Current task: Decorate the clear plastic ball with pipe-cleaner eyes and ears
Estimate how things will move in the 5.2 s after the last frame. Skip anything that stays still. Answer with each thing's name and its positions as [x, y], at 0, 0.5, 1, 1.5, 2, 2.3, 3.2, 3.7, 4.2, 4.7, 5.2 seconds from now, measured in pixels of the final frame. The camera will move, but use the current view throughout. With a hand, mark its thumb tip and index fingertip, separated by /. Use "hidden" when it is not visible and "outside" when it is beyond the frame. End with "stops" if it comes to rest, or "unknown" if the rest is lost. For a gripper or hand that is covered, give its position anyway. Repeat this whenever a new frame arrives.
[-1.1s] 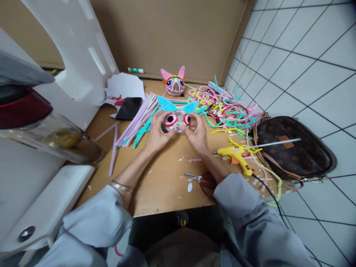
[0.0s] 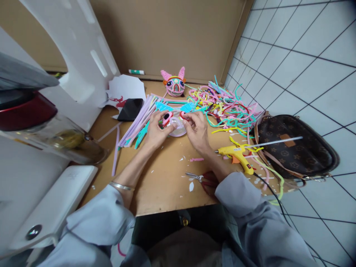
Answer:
left hand: [175, 125]/[169, 112] [177, 126]/[166, 108] [177, 128]/[173, 114] [175, 126]/[172, 116] [178, 129]/[174, 116] [178, 130]/[174, 116] [177, 131]/[175, 118] [180, 130]/[176, 118] [180, 130]/[175, 123] [181, 132]/[178, 126] [179, 132]/[178, 124]
right hand: [183, 119]/[181, 117] [179, 122]/[181, 126] [182, 125]/[183, 128] [181, 125]/[182, 129] [182, 125]/[184, 130] [182, 126]/[183, 130] [183, 125]/[190, 123] [181, 126]/[190, 124] [182, 126]/[190, 124] [182, 129]/[178, 127] [186, 126]/[181, 126]

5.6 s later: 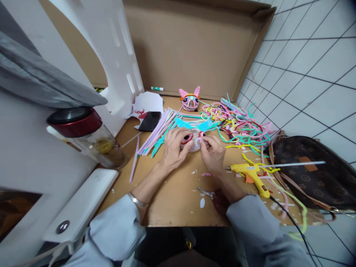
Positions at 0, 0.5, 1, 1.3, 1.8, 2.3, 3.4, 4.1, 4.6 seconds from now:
clear plastic ball with pipe-cleaner eyes and turquoise ears: [194, 140] [190, 133] stops
left hand: [192, 142]/[192, 137] [194, 143]/[194, 145] [194, 146]/[194, 149] [194, 146]/[194, 150] [192, 143]/[192, 147] [194, 143]/[193, 148] [193, 143]/[193, 146] [192, 143]/[192, 146] [186, 132]/[184, 117]
right hand: [200, 140]/[196, 141] [197, 142]/[193, 142] [198, 144]/[195, 148] [198, 142]/[196, 145] [195, 141]/[194, 144] [195, 142]/[197, 146] [195, 144]/[196, 146] [190, 144]/[193, 148] [198, 138]/[200, 138]

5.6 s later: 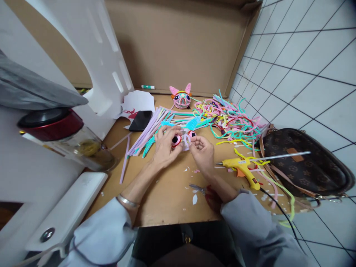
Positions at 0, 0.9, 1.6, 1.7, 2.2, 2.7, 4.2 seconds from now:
right hand: [189, 143]/[190, 142] [187, 146]/[188, 147] [187, 147]/[188, 147] [188, 147]/[188, 147] [189, 147]/[188, 146] [190, 145]/[186, 146] [184, 147]/[184, 152]

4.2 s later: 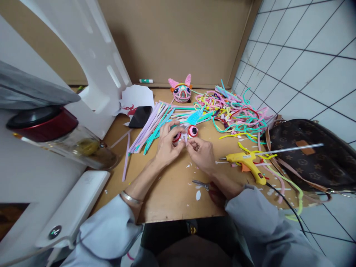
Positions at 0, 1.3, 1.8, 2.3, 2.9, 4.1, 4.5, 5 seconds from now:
left hand: [183, 140]/[185, 134] [185, 139]/[185, 132] [185, 141]/[186, 131] [187, 139]/[185, 132] [190, 142]/[188, 136] [189, 142]/[190, 135] [189, 141]/[189, 134] [187, 139]/[185, 132]
right hand: [186, 143]/[186, 147] [190, 141]/[192, 144] [188, 147]/[188, 150] [191, 137]/[190, 141] [193, 140]/[193, 142] [193, 141]/[196, 144] [191, 138]/[197, 144] [192, 139]/[190, 142]

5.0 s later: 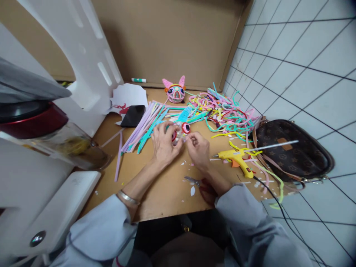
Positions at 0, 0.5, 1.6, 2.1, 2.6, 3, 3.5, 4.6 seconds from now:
left hand: [181, 138]/[179, 130] [184, 139]/[178, 129] [182, 141]/[179, 124] [182, 144]/[179, 125] [181, 145]/[179, 126] [180, 142]/[175, 125] [184, 141]/[180, 126] [185, 142]/[185, 126]
right hand: [186, 137]/[184, 140] [235, 153]/[239, 149] [240, 165]/[242, 159] [212, 184]/[200, 179] [153, 266]/outside [196, 166]/[183, 171] [185, 128]/[190, 118] [182, 131]/[190, 119]

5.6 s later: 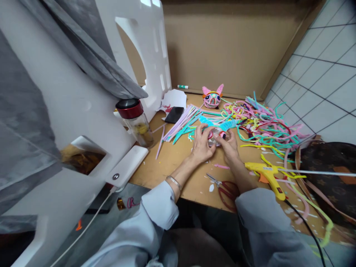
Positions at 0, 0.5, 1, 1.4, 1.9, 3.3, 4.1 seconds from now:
short pink pipe-cleaner piece: [222, 166] [222, 166] [222, 166] [222, 166] [222, 166] [220, 158] [222, 162]
left hand: [215, 144]/[215, 129] [214, 143]/[214, 128] [213, 144]/[214, 130] [213, 144]/[214, 131] [216, 143]/[215, 130] [212, 135]/[217, 132] [210, 133]/[215, 131]
right hand: [214, 134]/[224, 127] [214, 135]/[223, 128] [220, 132]/[223, 130] [219, 132]/[222, 130] [218, 133]/[222, 129] [222, 158]/[220, 162] [231, 165]/[225, 167]

